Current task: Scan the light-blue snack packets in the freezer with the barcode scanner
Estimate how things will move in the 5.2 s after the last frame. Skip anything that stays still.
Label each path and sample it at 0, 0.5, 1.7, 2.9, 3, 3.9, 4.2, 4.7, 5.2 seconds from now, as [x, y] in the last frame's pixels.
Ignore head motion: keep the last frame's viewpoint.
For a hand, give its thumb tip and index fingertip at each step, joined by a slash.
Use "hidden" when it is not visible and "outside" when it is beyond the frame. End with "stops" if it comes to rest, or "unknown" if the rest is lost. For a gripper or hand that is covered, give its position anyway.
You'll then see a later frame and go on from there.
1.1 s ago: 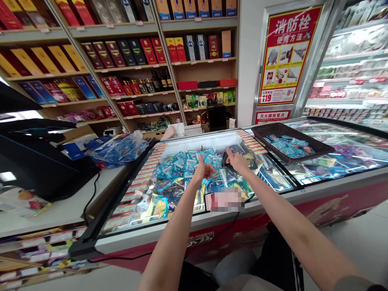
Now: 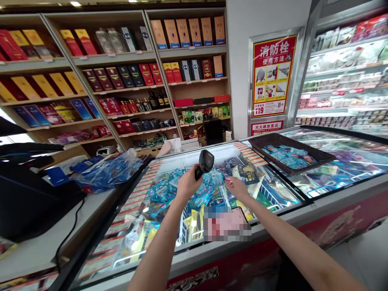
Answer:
black corded barcode scanner: [204, 163] [204, 167] [214, 179] [214, 177] [214, 175] [199, 170] stops
light-blue snack packet: [216, 178] [218, 174] [225, 167] [228, 165] [231, 166] [235, 169] stops
left hand: [202, 177]/[200, 167] [201, 176]/[200, 170] [209, 186]/[209, 179] [208, 185]/[210, 177] [208, 183]/[209, 175] [196, 178]/[196, 171] stops
right hand: [226, 183]/[226, 179] [216, 181]/[222, 174] [228, 169]/[230, 165] [231, 168]/[233, 164] [234, 169]/[236, 164] [216, 183]/[213, 174] [216, 182]/[215, 180] [206, 191]/[214, 185] [217, 180]/[219, 176]

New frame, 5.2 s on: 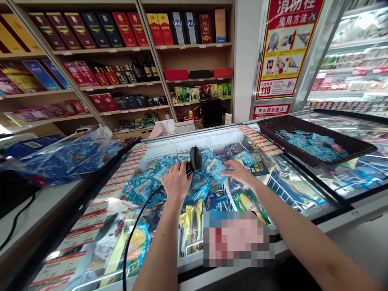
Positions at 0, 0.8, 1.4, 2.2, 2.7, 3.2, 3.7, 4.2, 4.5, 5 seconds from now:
black corded barcode scanner: [195, 160] [213, 172] [214, 172] [214, 172] [212, 170] [209, 165] [205, 164] stops
light-blue snack packet: [216, 169] [229, 157] [228, 157] [230, 156] [244, 153] [245, 155] [250, 156] stops
light-blue snack packet: hidden hidden hidden hidden hidden hidden [216, 166] [216, 166] [218, 168] [225, 165]
left hand: [190, 172]/[188, 162] [204, 181]/[206, 172] [205, 182]/[206, 173] [206, 181]/[207, 172] [204, 180]/[207, 167] [204, 175]/[203, 164] [202, 173]/[198, 163] stops
right hand: [220, 172]/[223, 167] [236, 157]/[235, 153] [236, 157]/[234, 154] [238, 156]/[237, 153] [251, 153]/[251, 150] [244, 160]/[244, 155] [222, 175]/[217, 164] [219, 180]/[214, 170] [219, 173]/[223, 167] [223, 172]/[231, 157]

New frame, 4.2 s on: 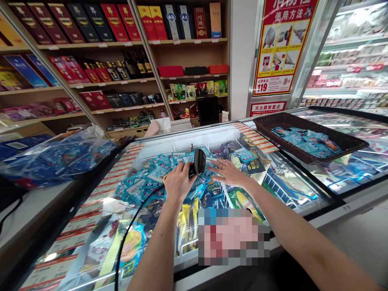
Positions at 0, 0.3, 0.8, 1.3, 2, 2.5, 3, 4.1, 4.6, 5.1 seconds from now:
black corded barcode scanner: [198, 162] [198, 162] [198, 164] [201, 165] [205, 170] [206, 170] [206, 170] [192, 163] stops
light-blue snack packet: [210, 166] [213, 166] [221, 163] [220, 156] [220, 155] [221, 157] [221, 156] [233, 154] [237, 157] [237, 157]
left hand: [195, 173]/[192, 164] [195, 173]/[191, 164] [195, 174]/[192, 165] [196, 175]/[195, 165] [200, 179]/[198, 170] [199, 179]/[198, 170] [199, 179]/[198, 170] [190, 173]/[186, 165] [188, 173]/[184, 166] [190, 173]/[187, 164]
right hand: [214, 179]/[209, 169] [215, 172]/[219, 166] [218, 170]/[226, 155] [225, 160]/[225, 152] [229, 157]/[227, 151] [228, 157]/[226, 151] [230, 157]/[227, 150] [236, 158]/[233, 151] [216, 175]/[214, 175] [219, 170]/[224, 162]

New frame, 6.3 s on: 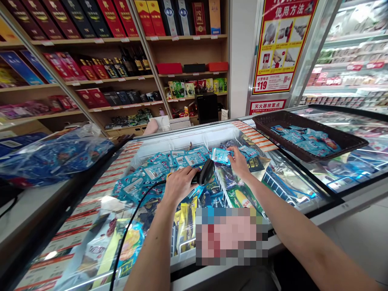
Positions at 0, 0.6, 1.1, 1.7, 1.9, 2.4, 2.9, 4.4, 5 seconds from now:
black corded barcode scanner: [206, 172] [206, 173] [204, 170] [198, 165] [196, 165] [195, 164] [195, 164] [202, 170] [203, 171]
light-blue snack packet: [221, 156] [220, 156] [227, 152] [233, 154] [235, 154] [240, 156] [240, 156] hidden hidden
light-blue snack packet: hidden hidden hidden [209, 162] [209, 162] [209, 162] [211, 163] [220, 159] [220, 160]
left hand: [198, 181]/[199, 171] [199, 182]/[199, 172] [197, 179]/[197, 170] [192, 175]/[191, 166] [192, 174]/[189, 166] [191, 174]/[188, 166] [191, 174]/[188, 166] [196, 178]/[195, 169] [197, 179]/[196, 170]
right hand: [230, 156]/[228, 151] [230, 156]/[228, 151] [236, 153]/[234, 147] [230, 160]/[230, 157] [235, 159]/[233, 156] [219, 171]/[212, 167] [218, 169]/[216, 163] [230, 160]/[225, 153] [230, 159]/[225, 153]

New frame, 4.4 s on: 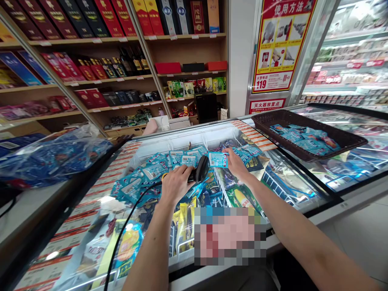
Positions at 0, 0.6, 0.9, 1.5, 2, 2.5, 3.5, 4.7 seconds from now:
black corded barcode scanner: [201, 170] [201, 171] [202, 171] [202, 171] [203, 172] [203, 173] [199, 169] [175, 161]
light-blue snack packet: [218, 159] [218, 159] [219, 160] [218, 160] [219, 159] [220, 156] [228, 153] [243, 155]
left hand: [194, 178]/[194, 169] [195, 179]/[195, 170] [196, 179]/[194, 171] [195, 180]/[194, 171] [196, 181]/[195, 172] [197, 181]/[196, 172] [192, 177]/[192, 168] [174, 171]/[168, 164]
right hand: [229, 160]/[223, 152] [229, 158]/[223, 152] [228, 158]/[223, 152] [229, 158]/[223, 153] [230, 156]/[225, 151] [231, 155]/[226, 149] [238, 153]/[235, 152] [210, 166]/[208, 157]

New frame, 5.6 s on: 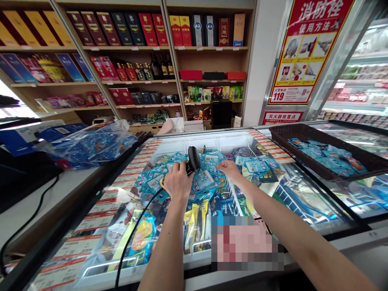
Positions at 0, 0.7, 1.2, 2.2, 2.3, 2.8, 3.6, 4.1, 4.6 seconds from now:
black corded barcode scanner: [193, 161] [222, 170] [225, 175] [225, 175] [226, 175] [225, 175] [227, 176] [222, 171] [217, 168]
light-blue snack packet: [212, 163] [240, 164] [240, 163] [241, 165] [241, 165] [241, 164] [241, 163] [246, 161] [245, 163]
left hand: [192, 170]/[186, 163] [213, 178]/[216, 167] [217, 182]/[221, 172] [217, 183]/[219, 174] [218, 183]/[219, 174] [217, 184]/[219, 173] [219, 185]/[221, 174] [216, 181]/[216, 171] [211, 178]/[211, 167]
right hand: [216, 165]/[219, 168] [249, 162]/[245, 158] [250, 161]/[245, 156] [251, 162]/[244, 157] [251, 162]/[244, 157] [252, 162]/[245, 156] [252, 165]/[245, 156] [257, 163]/[251, 156] [243, 167]/[248, 161]

